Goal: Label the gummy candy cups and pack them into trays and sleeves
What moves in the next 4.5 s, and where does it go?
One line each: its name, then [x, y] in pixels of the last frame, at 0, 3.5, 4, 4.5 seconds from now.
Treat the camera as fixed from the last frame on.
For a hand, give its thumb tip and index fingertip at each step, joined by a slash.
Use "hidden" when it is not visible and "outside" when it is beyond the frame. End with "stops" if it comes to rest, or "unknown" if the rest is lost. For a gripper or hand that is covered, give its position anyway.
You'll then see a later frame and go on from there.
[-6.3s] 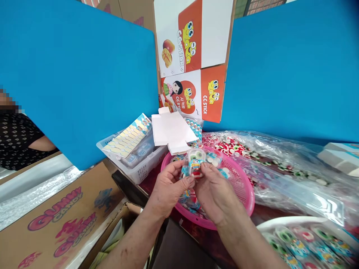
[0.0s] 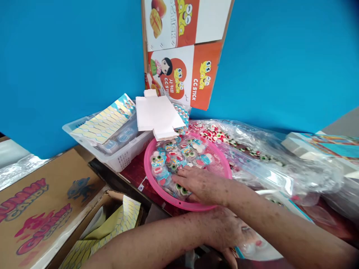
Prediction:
gummy candy cup with blue label: [159, 164] [156, 162] [169, 151] hidden
right hand: [187, 194]/[168, 182] [158, 169]/[154, 150] [177, 157]/[174, 136] unknown

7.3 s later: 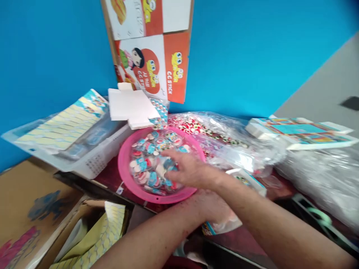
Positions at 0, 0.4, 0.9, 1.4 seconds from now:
left hand: [235, 212]/[236, 195] [240, 212]/[241, 194] [242, 217]/[244, 199] [244, 218]/[244, 200]
right hand: [171, 172]/[163, 155] [250, 184]/[238, 172] [246, 192]/[237, 184] [256, 189]/[245, 176]

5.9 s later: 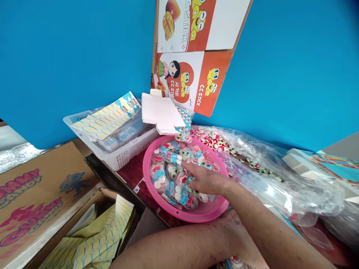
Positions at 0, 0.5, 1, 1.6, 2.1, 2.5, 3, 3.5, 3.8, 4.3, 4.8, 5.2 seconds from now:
white cardboard candy tray: [264, 239] [264, 239] [264, 239] [264, 239] [264, 239] [264, 239] [264, 239] [269, 251] outside outside outside outside
gummy candy cup with blue label: [187, 155] [193, 158] [252, 169] [277, 218] [282, 222] [287, 227] [286, 227] [311, 239] outside hidden hidden hidden
right hand: [192, 184]/[182, 165] [191, 170]/[193, 156] [247, 182]/[241, 162] [289, 233]/[270, 192] unknown

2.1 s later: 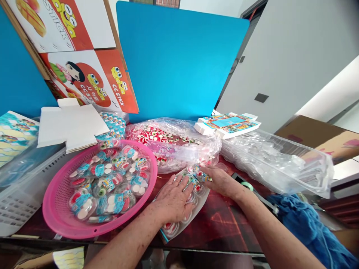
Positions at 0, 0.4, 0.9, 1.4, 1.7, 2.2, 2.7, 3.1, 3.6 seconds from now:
white cardboard candy tray: [183, 203] [183, 203] [183, 203] [185, 202] [203, 212] [209, 210] stops
gummy candy cup with blue label: [194, 174] [196, 176] [197, 176] [202, 176] [231, 204] hidden hidden hidden hidden
left hand: [196, 205]/[195, 184] [196, 204]/[194, 185] [196, 203]/[196, 182] [166, 222]/[160, 197] [173, 206]/[173, 186] [211, 237]/[207, 192] [229, 236]/[220, 193] [223, 204]/[224, 190] [223, 199]/[209, 188]

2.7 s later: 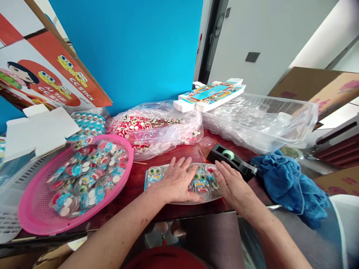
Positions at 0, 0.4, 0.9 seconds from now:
left hand: [203, 202]/[197, 165] [198, 175]/[200, 163] [195, 171]/[188, 164]
right hand: [213, 173]/[210, 163] [211, 176]/[211, 168] [195, 207]/[194, 176]

